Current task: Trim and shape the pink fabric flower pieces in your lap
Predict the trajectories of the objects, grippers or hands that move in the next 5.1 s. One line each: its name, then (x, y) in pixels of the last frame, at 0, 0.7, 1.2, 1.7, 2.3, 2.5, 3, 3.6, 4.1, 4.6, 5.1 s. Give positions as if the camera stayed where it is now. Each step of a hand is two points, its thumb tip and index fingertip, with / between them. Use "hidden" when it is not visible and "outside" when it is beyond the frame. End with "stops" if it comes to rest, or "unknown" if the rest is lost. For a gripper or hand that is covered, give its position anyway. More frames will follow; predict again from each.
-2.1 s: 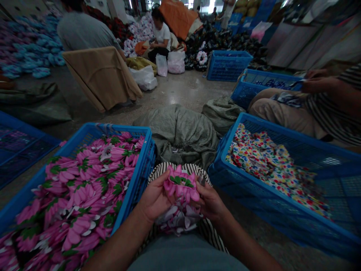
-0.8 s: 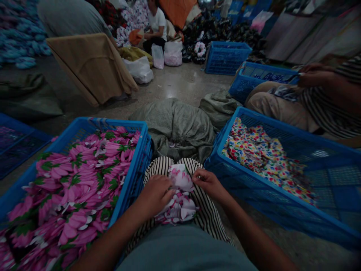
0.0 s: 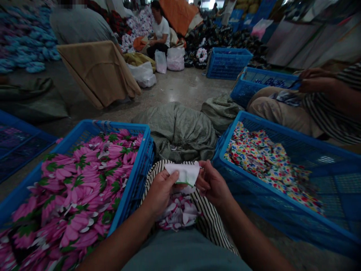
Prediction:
pink fabric flower piece: (183, 175) (177, 174) (178, 176) (180, 178) (181, 176) (183, 175) (184, 178) (181, 176) (184, 180) (191, 187) (185, 191)
small thread snips: (197, 182) (194, 181) (190, 185) hidden hidden hidden hidden (194, 186) (196, 189) (214, 178) (201, 178)
left hand: (181, 171)/(185, 169) (181, 170)/(183, 171) (183, 173)/(185, 179) (185, 173)/(187, 179) (181, 171)/(183, 171) (182, 171)/(184, 171) (183, 172)/(185, 172) (187, 175)/(189, 177) (187, 175)/(190, 177) (180, 173)/(181, 166) (185, 174)/(184, 175)
right hand: (203, 162)/(197, 167) (191, 184)/(190, 187) (189, 188)/(188, 193) (201, 179)/(194, 187) (210, 174)/(211, 180) (212, 173)/(213, 178) (206, 176)/(206, 183) (196, 190)/(193, 191) (196, 192)/(194, 181) (204, 177)/(203, 181) (202, 177)/(203, 185)

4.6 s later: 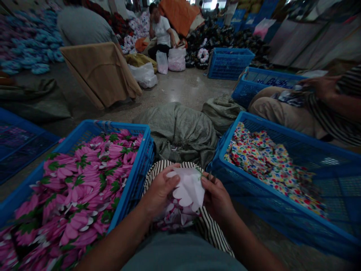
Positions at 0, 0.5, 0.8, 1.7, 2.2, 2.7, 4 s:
pink fabric flower piece: (188, 187) (181, 191) (182, 198) (181, 223) (182, 225) (179, 190) (185, 186)
small thread snips: (211, 178) (199, 178) (191, 178) (188, 197) (189, 198) hidden hidden
left hand: (177, 173)/(179, 166) (182, 174)/(182, 175) (189, 183)/(189, 192) (187, 212)/(178, 218) (189, 216)/(179, 222) (178, 173)/(177, 174) (177, 171)/(178, 177)
right hand: (201, 178)/(200, 181) (199, 178)/(201, 186) (193, 180)/(188, 178) (190, 200)/(192, 207) (191, 202)/(200, 212) (203, 176)/(194, 181) (188, 182)/(189, 188)

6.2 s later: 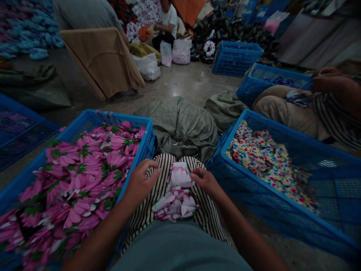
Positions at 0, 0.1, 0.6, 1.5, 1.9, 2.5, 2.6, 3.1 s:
pink fabric flower piece: (181, 175) (181, 175) (187, 183) (181, 180) (182, 185) (183, 185) (183, 183) (182, 182)
left hand: (155, 168)/(154, 167) (173, 175)/(174, 174) (177, 188)/(186, 172) (185, 175)/(180, 175) (186, 171)/(186, 175) (190, 172)/(189, 176) stops
right hand: (192, 174)/(198, 180) (189, 179)/(195, 182) (193, 170)/(194, 179) (193, 167)/(192, 171) (201, 173)/(196, 168) (199, 179)/(196, 171) stops

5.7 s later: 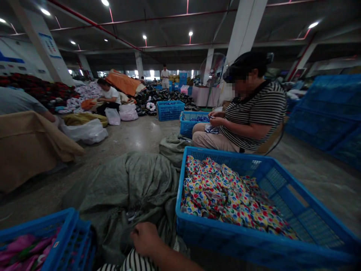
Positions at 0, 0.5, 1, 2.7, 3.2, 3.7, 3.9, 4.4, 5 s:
right hand: (134, 233)/(132, 236) (132, 243)/(130, 241) (132, 237)/(134, 242) (121, 243)/(124, 238) outside (101, 267)/(112, 265) outside outside outside

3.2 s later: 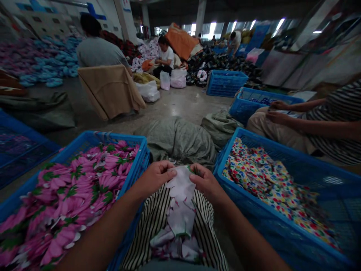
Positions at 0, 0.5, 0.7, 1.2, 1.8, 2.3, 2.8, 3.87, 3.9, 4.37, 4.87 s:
pink fabric flower piece: (181, 183) (184, 176) (176, 179) (175, 180) (176, 195) (180, 207) (174, 186) (181, 187) (181, 187) (177, 181) (180, 186)
left hand: (177, 173)/(176, 177) (175, 167)/(179, 163) (179, 167)/(177, 169) (178, 170)/(177, 173) (172, 188)/(174, 193) (178, 197)/(174, 206) (183, 186)/(179, 191) (180, 182)/(180, 186) (178, 181)/(179, 186) (179, 180)/(173, 187) (180, 179)/(175, 186)
right hand: (189, 174)/(191, 174) (192, 170)/(194, 173) (185, 172)/(186, 176) (186, 172)/(189, 177) (193, 179)/(189, 185) (188, 194)/(183, 201) (203, 173)/(195, 174) (192, 176)/(196, 180) (192, 176)/(197, 180) (189, 179)/(192, 183) (185, 179)/(190, 187)

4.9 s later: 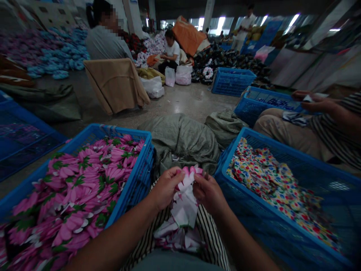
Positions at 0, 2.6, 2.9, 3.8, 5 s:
pink fabric flower piece: (188, 181) (150, 171) hidden hidden hidden
pink fabric flower piece: (184, 212) (184, 212) (184, 212) (189, 196) (179, 180)
small thread snips: hidden hidden (199, 211) (211, 194) hidden
left hand: (189, 174)/(184, 181) (134, 164)/(136, 164) unknown
right hand: (193, 174)/(197, 183) (165, 203)/(169, 200) (198, 194)/(199, 188) (206, 192)/(204, 195) (182, 193)/(183, 181)

